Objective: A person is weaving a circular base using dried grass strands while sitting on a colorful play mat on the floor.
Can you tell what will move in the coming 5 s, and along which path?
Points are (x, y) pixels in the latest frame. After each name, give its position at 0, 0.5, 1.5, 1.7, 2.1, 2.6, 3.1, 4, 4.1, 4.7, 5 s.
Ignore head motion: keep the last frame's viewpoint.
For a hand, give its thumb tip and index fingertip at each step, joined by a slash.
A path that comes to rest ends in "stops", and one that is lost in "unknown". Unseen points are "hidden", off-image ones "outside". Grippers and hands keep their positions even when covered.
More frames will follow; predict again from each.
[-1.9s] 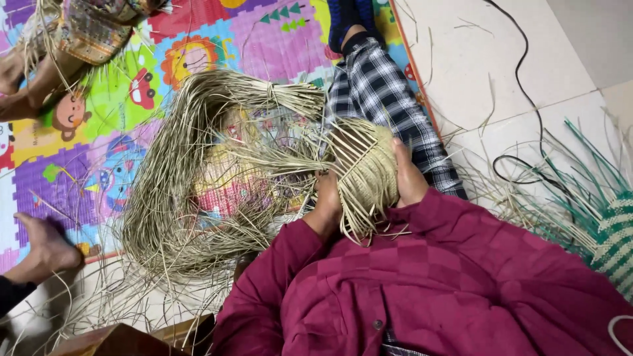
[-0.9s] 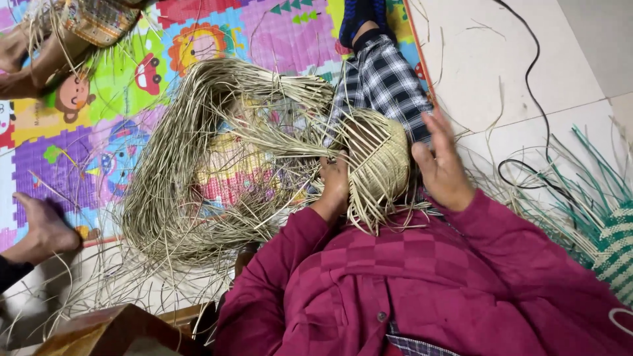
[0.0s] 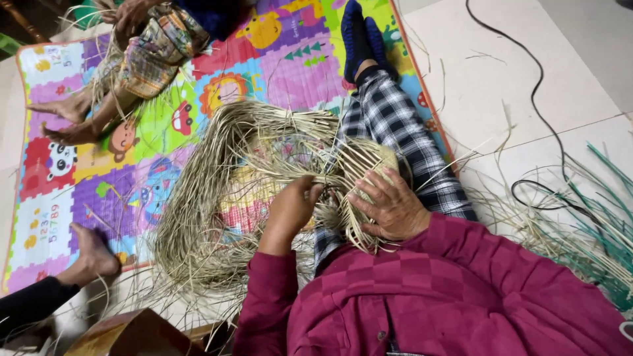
partly woven dried grass basket: (368, 183) (373, 185) (378, 186) (376, 188) (376, 191) (377, 184) (380, 188) (374, 186) (375, 185) (379, 187) (379, 188)
left hand: (321, 189)/(313, 180) (353, 204)/(352, 199) (357, 204)/(359, 199) (358, 201)/(357, 199) (359, 202)/(354, 203) (361, 200)/(356, 200) (364, 203)/(360, 205) (356, 203)/(351, 208) stops
right hand: (357, 224)/(350, 193) (365, 224)/(355, 197) (367, 229)/(358, 201) (364, 227)/(357, 201) (381, 220)/(367, 198) (378, 216)/(374, 211) (384, 233)/(380, 235) (476, 263)/(460, 275) (450, 221)/(465, 236) (380, 224)/(377, 224) (384, 236)/(373, 237)

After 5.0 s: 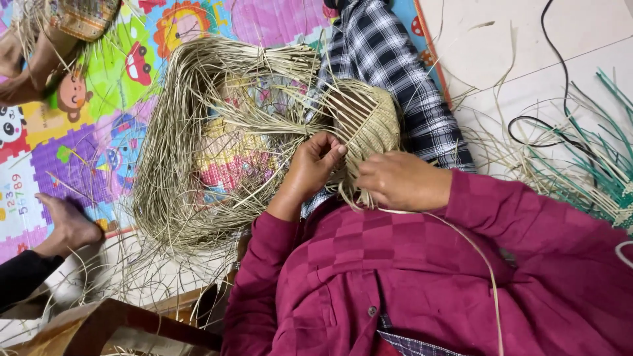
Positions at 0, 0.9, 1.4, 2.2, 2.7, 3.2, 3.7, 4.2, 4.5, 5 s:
left hand: (344, 149)/(338, 154) (346, 145)/(340, 148) (349, 145)/(341, 137) (351, 143)/(347, 150) (349, 144)/(342, 151) (343, 147)/(332, 140) (342, 143)/(330, 129) (343, 144)/(332, 144) (343, 145)/(331, 150) (343, 151)/(334, 157)
right hand: (372, 183)/(360, 184) (360, 162)/(361, 163) (348, 137)/(339, 136) (335, 127)/(339, 126) (377, 108)/(382, 87) (367, 121)/(377, 94) (371, 115)/(368, 82) (378, 110)/(381, 79) (383, 108)/(369, 105) (366, 101)/(359, 98)

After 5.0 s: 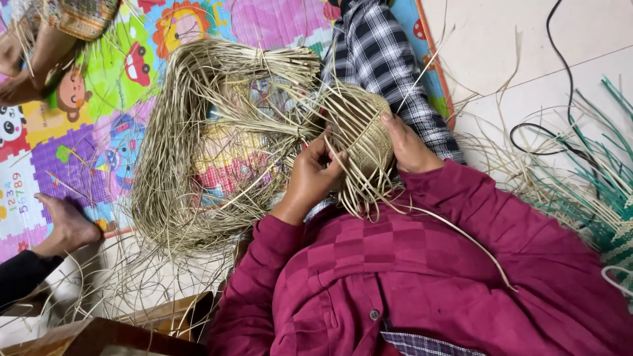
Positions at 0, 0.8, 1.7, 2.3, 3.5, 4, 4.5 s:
partly woven dried grass basket: (360, 131) (364, 126) (360, 131) (358, 129) (362, 127) (362, 129) (358, 144)
left hand: (346, 156)/(337, 162) (350, 154)/(340, 161) (349, 160)/(338, 164) (348, 156)/(341, 162) (343, 152)/(336, 163) (348, 154)/(333, 160) (315, 152)/(310, 155)
right hand: (368, 106)/(363, 102) (388, 117)/(390, 95) (359, 142)/(346, 142) (342, 146)/(343, 139) (356, 171)/(364, 172) (356, 171)/(364, 171) (315, 130)/(266, 81)

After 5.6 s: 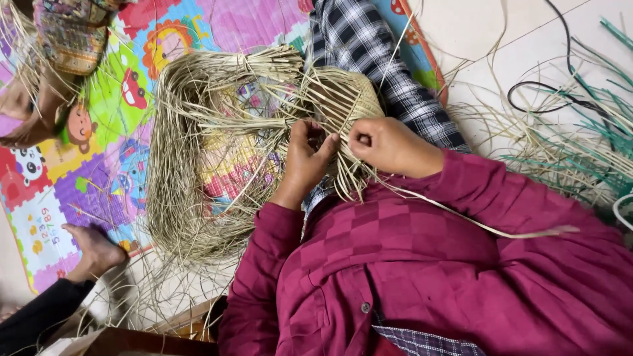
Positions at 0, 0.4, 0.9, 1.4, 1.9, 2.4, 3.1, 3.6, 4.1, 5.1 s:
partly woven dried grass basket: (346, 114) (342, 113) (345, 114) (343, 118) (352, 118) (335, 118) stops
right hand: (351, 146)/(354, 146) (360, 135)/(356, 132) (350, 145)/(351, 142) (319, 135)/(318, 138) (323, 134)/(321, 136) (329, 144)/(335, 139) (355, 136)/(348, 136) (343, 143)/(347, 146) (340, 136)/(348, 136) (348, 143)/(348, 146)

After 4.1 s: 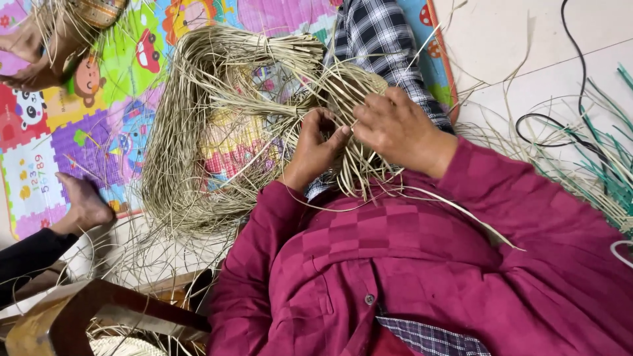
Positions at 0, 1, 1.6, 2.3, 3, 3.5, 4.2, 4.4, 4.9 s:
left hand: (353, 130)/(337, 121) (351, 132)/(334, 119) (354, 131)/(333, 108) (353, 130)/(326, 93) (351, 132)/(334, 115) (350, 130)/(336, 120) (351, 129)/(335, 108) (348, 128)/(332, 110) (347, 125)/(329, 103)
right hand: (357, 126)/(365, 128) (362, 136)/(362, 139) (353, 122)/(350, 117) (348, 124)/(345, 119) (336, 104)/(326, 99) (358, 126)/(350, 127) (350, 121)/(350, 119) (361, 139)/(360, 133) (378, 135)/(372, 136)

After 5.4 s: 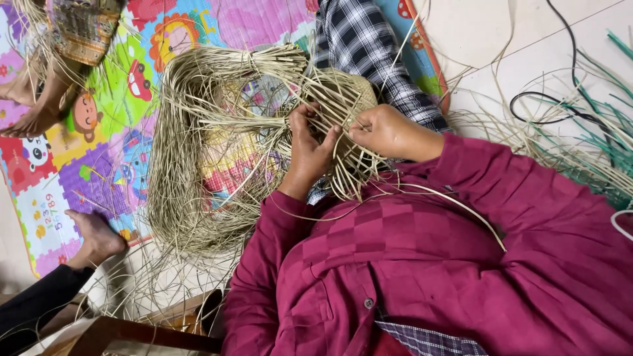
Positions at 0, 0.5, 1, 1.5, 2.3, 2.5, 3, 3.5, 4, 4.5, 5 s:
partly woven dried grass basket: (344, 115) (344, 118) (343, 114) (340, 121) (343, 118) (342, 118) (341, 119) (342, 122) (337, 120) (338, 125) (336, 129)
left hand: (339, 126)/(317, 106) (341, 127)/(318, 106) (341, 127)/(318, 104) (340, 131)/(316, 96) (335, 127)/(299, 96) (336, 128)/(298, 101) (340, 128)/(307, 105) (342, 132)/(312, 105) (340, 131)/(306, 98) (339, 131)/(309, 100) (340, 137)/(308, 103)
right hand: (354, 135)/(363, 142) (357, 148)/(362, 148) (335, 120)/(326, 118) (338, 125)/(328, 118) (354, 138)/(340, 120) (355, 133)/(356, 130) (350, 138)/(361, 143) (358, 132)/(365, 145) (340, 113)/(337, 113) (334, 121)/(335, 110) (329, 128)/(330, 116)

